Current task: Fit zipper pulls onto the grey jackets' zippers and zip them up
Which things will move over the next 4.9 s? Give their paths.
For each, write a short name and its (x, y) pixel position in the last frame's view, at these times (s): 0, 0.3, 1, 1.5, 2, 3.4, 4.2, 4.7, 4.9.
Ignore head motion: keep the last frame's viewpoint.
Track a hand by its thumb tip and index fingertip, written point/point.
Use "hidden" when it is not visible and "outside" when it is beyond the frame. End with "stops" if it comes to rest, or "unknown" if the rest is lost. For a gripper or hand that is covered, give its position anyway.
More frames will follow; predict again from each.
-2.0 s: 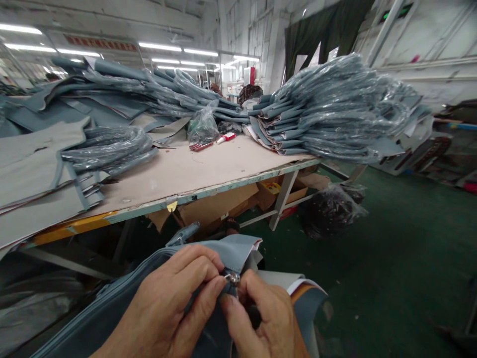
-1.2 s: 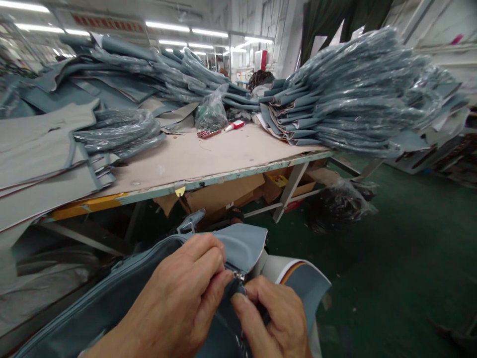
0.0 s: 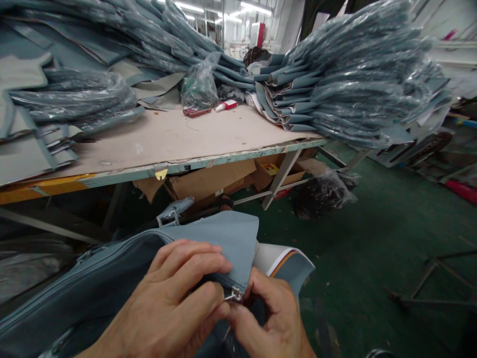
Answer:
grey-blue jacket with zipper: (153, 283) (157, 281) (158, 279) (164, 280) (164, 281) (167, 279) (168, 276) (163, 283) (159, 283)
metal zipper pull: (236, 294) (236, 294) (233, 294) (240, 291) (239, 289) (242, 277) (240, 279) (243, 289) (243, 284)
left hand: (213, 289)/(215, 307) (213, 287)/(216, 306) (216, 291)/(221, 306) (218, 289)/(230, 307) (222, 287)/(232, 308) (233, 274)/(237, 290) (229, 278)/(232, 295) (218, 297)/(234, 309) (214, 281)/(236, 288)
right hand: (229, 304)/(235, 315) (238, 302)/(236, 310) (241, 291)/(240, 305) (248, 286)/(237, 308) (239, 283)/(239, 303) (238, 287)/(232, 294) (241, 284)/(235, 295) (248, 299)/(245, 284) (235, 297)/(232, 290)

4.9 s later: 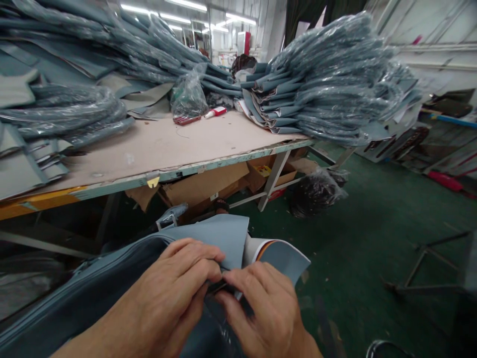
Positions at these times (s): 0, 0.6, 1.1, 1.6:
grey-blue jacket with zipper: (153, 283) (163, 294) (172, 298) (177, 289)
metal zipper pull: (234, 279) (235, 270) (240, 271) (280, 232)
left hand: (205, 277)/(225, 283) (223, 263)/(219, 268) (221, 277)/(213, 284) (194, 258)/(197, 259)
right hand: (226, 292)/(224, 286) (241, 275)/(237, 270) (255, 267)/(257, 284) (279, 234)/(279, 251)

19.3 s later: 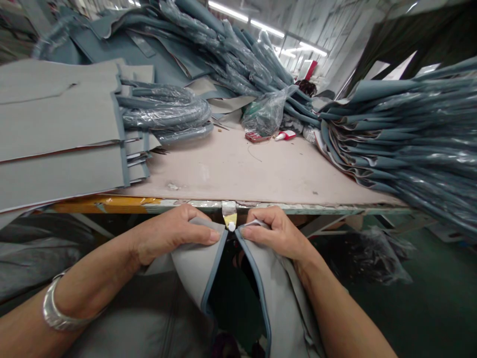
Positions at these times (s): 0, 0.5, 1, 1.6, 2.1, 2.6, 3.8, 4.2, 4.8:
grey-blue jacket with zipper: (194, 298) (196, 296) (200, 297) (205, 295) (212, 290) (220, 274) (221, 267) (219, 273) (215, 274)
left hand: (223, 239)/(215, 248) (222, 239)/(213, 250) (224, 236)/(221, 246) (226, 232)/(220, 242) (230, 227)/(219, 239) (233, 221)/(224, 230) (237, 225)/(233, 226) (231, 232)/(225, 233) (228, 236)/(225, 238)
right hand: (242, 233)/(256, 239) (242, 232)/(256, 239) (239, 228)/(252, 236) (237, 227)/(251, 235) (237, 222)/(247, 232) (240, 215)/(247, 227) (232, 224)/(246, 231) (231, 234)/(242, 236) (235, 248)/(244, 241)

